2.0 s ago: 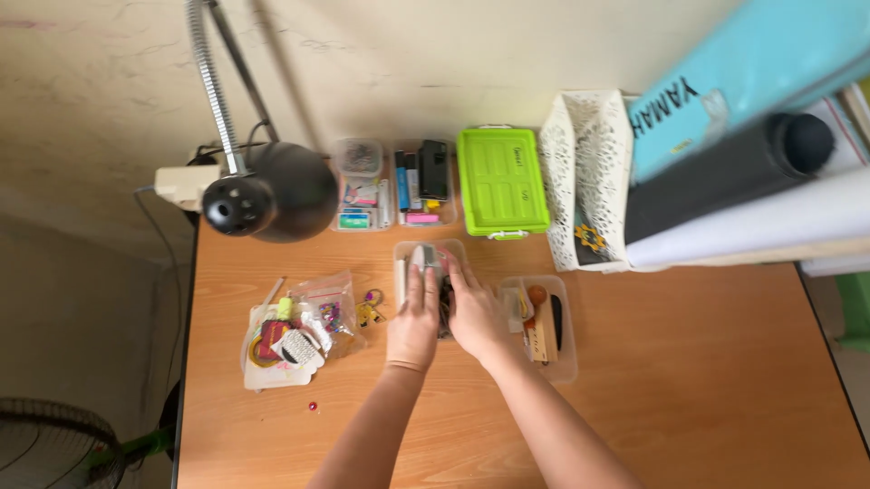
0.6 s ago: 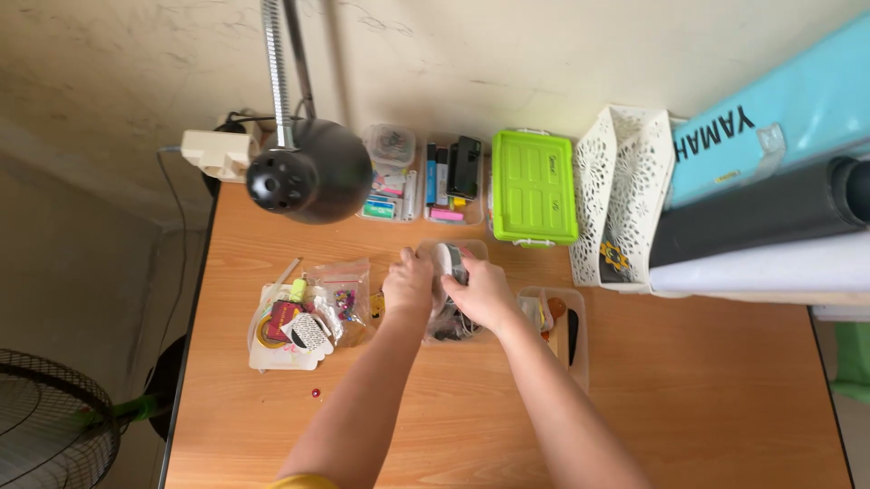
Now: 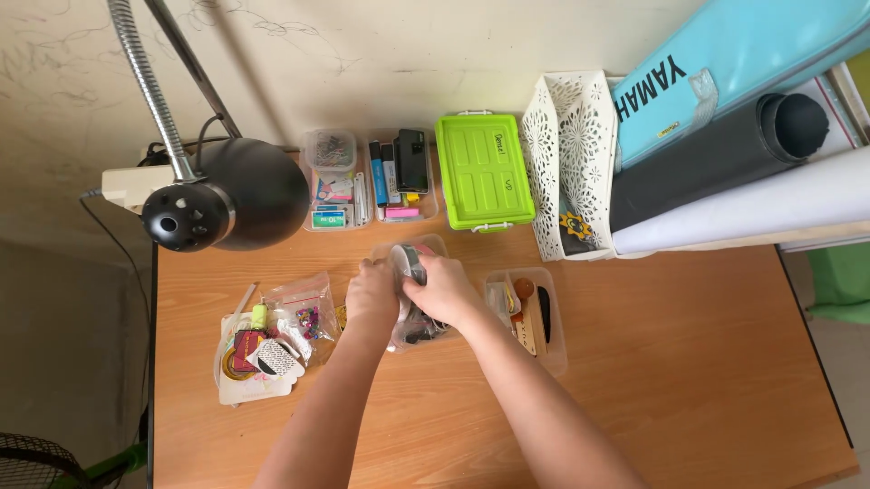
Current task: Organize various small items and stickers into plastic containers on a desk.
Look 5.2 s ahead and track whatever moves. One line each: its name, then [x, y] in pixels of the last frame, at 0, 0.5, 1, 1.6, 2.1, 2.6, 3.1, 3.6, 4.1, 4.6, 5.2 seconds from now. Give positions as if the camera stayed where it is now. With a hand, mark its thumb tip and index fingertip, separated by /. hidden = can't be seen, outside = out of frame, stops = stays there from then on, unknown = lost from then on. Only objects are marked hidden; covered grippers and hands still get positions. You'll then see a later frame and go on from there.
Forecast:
stack of discs in plastic wrap: [409, 276] [394, 279] stops
white rectangular USB stick: hidden hidden hidden [577, 308] [570, 318] [568, 320] [573, 327] [557, 323] [532, 318] [547, 313] [541, 308]
orange stamp with round wooden knob: [523, 288] [523, 288] [523, 288] [523, 288] [523, 288] [553, 296] [605, 310] [565, 347] [591, 351] [639, 358] [639, 358]
left hand: [388, 298]/[382, 274] [361, 301]/[364, 267] [317, 300]/[324, 261] [457, 317]/[464, 295] [536, 354]/[548, 326] [539, 320]/[556, 296] [563, 323]/[563, 303] [524, 372]/[518, 352] [523, 348]/[524, 331] [522, 330]/[540, 304] [504, 339]/[511, 312]
right hand: [407, 281]/[413, 271] [389, 290]/[395, 284] [456, 266]/[456, 250] [580, 313]/[576, 304] [578, 328]/[578, 314] [574, 327]/[575, 316] [581, 334]/[582, 322] [564, 331]/[564, 318] [539, 327]/[539, 319] [551, 327]/[557, 305] [549, 327]/[550, 304]

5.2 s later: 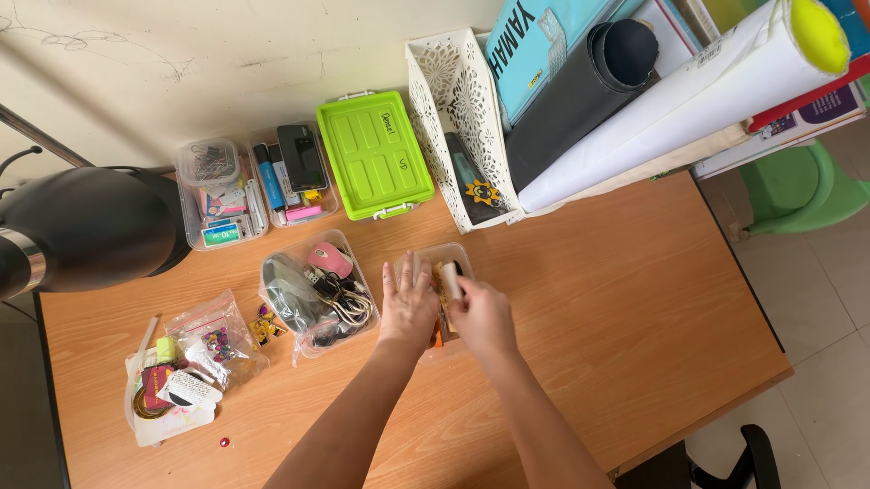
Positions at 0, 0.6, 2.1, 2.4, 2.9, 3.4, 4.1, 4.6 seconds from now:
orange stamp with round wooden knob: [436, 334] [436, 334] [436, 334] [436, 334] [436, 334] [427, 305] [430, 281] [429, 270]
left hand: [418, 321]/[422, 292] [398, 287]/[403, 271] [423, 268]/[417, 276] [402, 277]/[410, 256] [433, 276]/[419, 267] [412, 278]/[405, 282] [417, 289]/[407, 270] [412, 290]/[406, 268]
right hand: [456, 300]/[455, 277] [444, 303]/[451, 299] [421, 301]/[435, 275] [436, 292]/[444, 283] [461, 271]/[462, 274] [432, 316]/[438, 298] [440, 295]/[442, 277] [437, 278]/[441, 256]

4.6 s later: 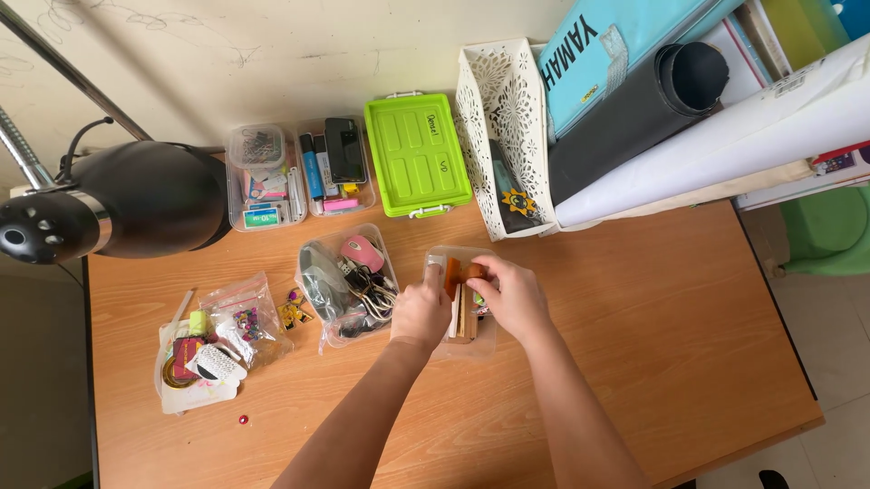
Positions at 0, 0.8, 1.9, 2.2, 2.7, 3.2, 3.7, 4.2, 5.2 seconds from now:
clear tub with pink mouse and cables: [349, 283] [349, 283] [349, 283] [349, 283] [349, 283] [349, 282] [338, 281] [314, 279] [314, 279]
stack of discs in plastic wrap: [322, 281] [322, 281] [322, 281] [322, 281] [322, 281] [342, 267] [328, 268] [318, 272] [318, 272]
small packet of colorful pins: [481, 304] [481, 304] [446, 329] [437, 336] [430, 325] stops
left hand: [441, 292]/[437, 269] [488, 343]/[461, 312] [419, 322]/[422, 298] [417, 331]/[428, 302] [401, 343]/[415, 307] [348, 283]/[319, 249] [333, 285]/[312, 254] [308, 364]/[306, 338] [234, 421]/[221, 413]
right hand: [469, 283]/[475, 261] [466, 286]/[472, 269] [451, 334]/[446, 318] [440, 331]/[440, 320] [449, 332]/[434, 323] [358, 297]/[363, 281] [349, 301]/[350, 287] [343, 320]/[337, 310] [302, 384]/[296, 362]

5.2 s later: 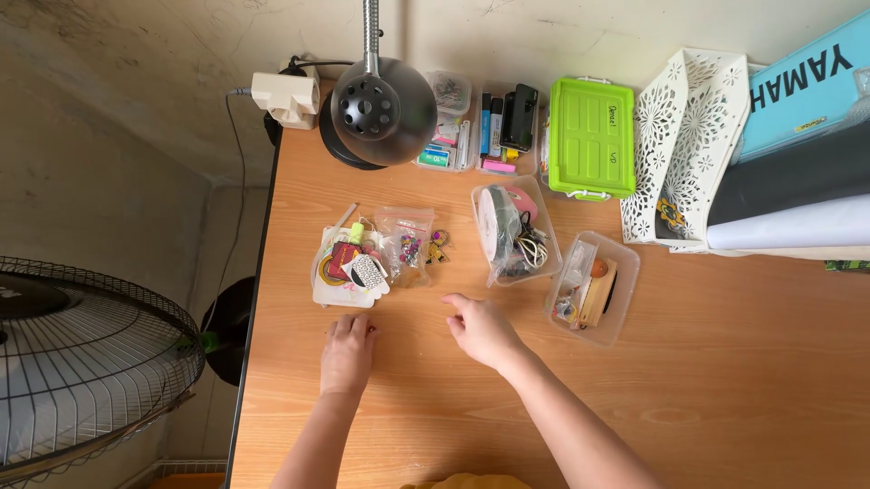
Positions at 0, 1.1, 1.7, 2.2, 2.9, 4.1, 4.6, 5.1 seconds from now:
small red bead: [371, 329] hidden [377, 239] stops
clear zip bag with gold trinkets: [406, 246] [408, 235] [442, 257] [424, 320] [425, 333] [448, 325] [438, 335] [438, 335]
small zip bag of colorful sequins: [409, 250] [409, 250] [461, 264] [464, 301] [402, 253] [402, 253] [399, 247] [435, 270]
purple sequin: hidden hidden hidden [442, 234] [442, 234] [418, 264] hidden hidden
left hand: [376, 331]/[366, 319] [399, 246]/[396, 230] [416, 244]/[410, 231] [407, 309]/[407, 301] [406, 333]/[408, 312] [455, 319]/[445, 305] [414, 276]/[416, 254] [433, 290]/[440, 273]
right hand: [449, 319]/[444, 298] [429, 249]/[439, 232] [461, 268]/[453, 253] [468, 303]/[464, 305] [444, 265]/[433, 238] [442, 240]/[433, 246] [457, 242]/[458, 215] [443, 264]/[442, 256]

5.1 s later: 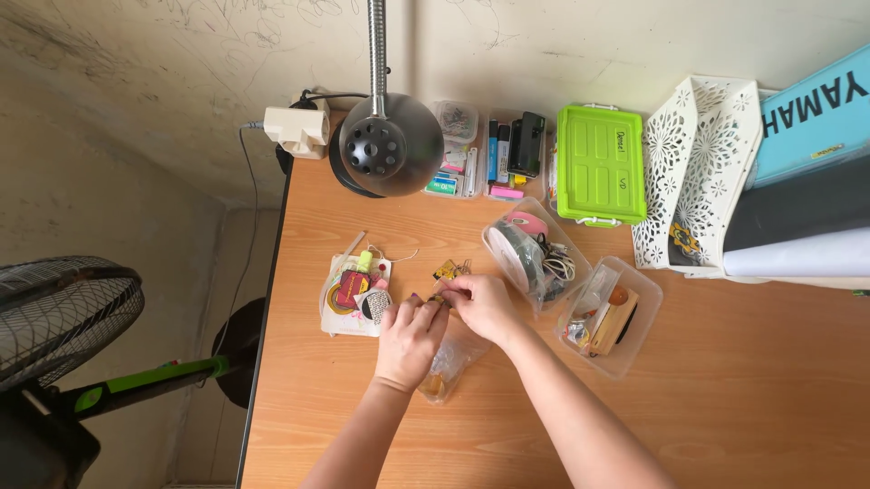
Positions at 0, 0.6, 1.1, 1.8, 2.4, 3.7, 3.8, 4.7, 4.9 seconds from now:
small zip bag of colorful sequins: [438, 300] [418, 338] [412, 346] [411, 323] [389, 312] [403, 322] [401, 328] stops
gold sequin: hidden [426, 303] [426, 303] [426, 303] [426, 303] [426, 303] [426, 303] [405, 319] hidden
left hand: [435, 322]/[442, 305] [419, 336]/[414, 339] [408, 342]/[410, 346] [424, 333]/[397, 296] [399, 315]/[390, 297] [408, 327]/[395, 306] [405, 327]/[390, 308] stops
right hand: [446, 294]/[445, 285] [430, 337]/[426, 335] [415, 342]/[416, 341] [415, 310]/[413, 310] [436, 280]/[432, 276] [414, 314]/[413, 310] [427, 294]/[428, 290] [413, 326]/[409, 321] [423, 302]/[423, 297]

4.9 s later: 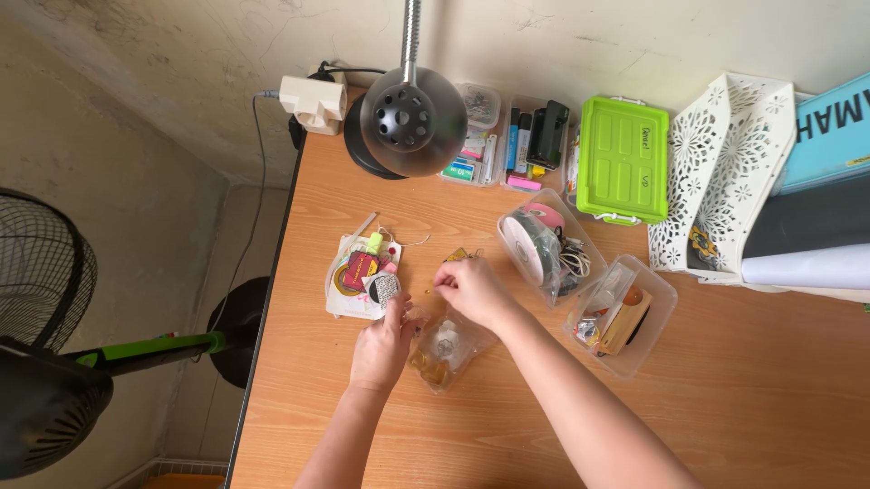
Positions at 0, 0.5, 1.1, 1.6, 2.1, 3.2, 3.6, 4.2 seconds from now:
small zip bag of colorful sequins: [413, 319] [406, 319] [410, 314] [409, 312] [414, 313] [496, 376] [498, 401] [460, 294]
left hand: [416, 320]/[406, 298] [410, 315]/[397, 297] [415, 315]/[403, 291] [411, 310]/[402, 285] [421, 308]/[409, 284] [496, 366]/[483, 317] [499, 397]/[499, 354] [420, 328]/[417, 317]
right hand: [437, 289]/[437, 284] [433, 291]/[430, 289] [426, 297]/[421, 292] [429, 271]/[430, 262] [435, 294]/[441, 289] [514, 364]/[520, 353] [507, 392]/[509, 387] [464, 278]/[463, 264]

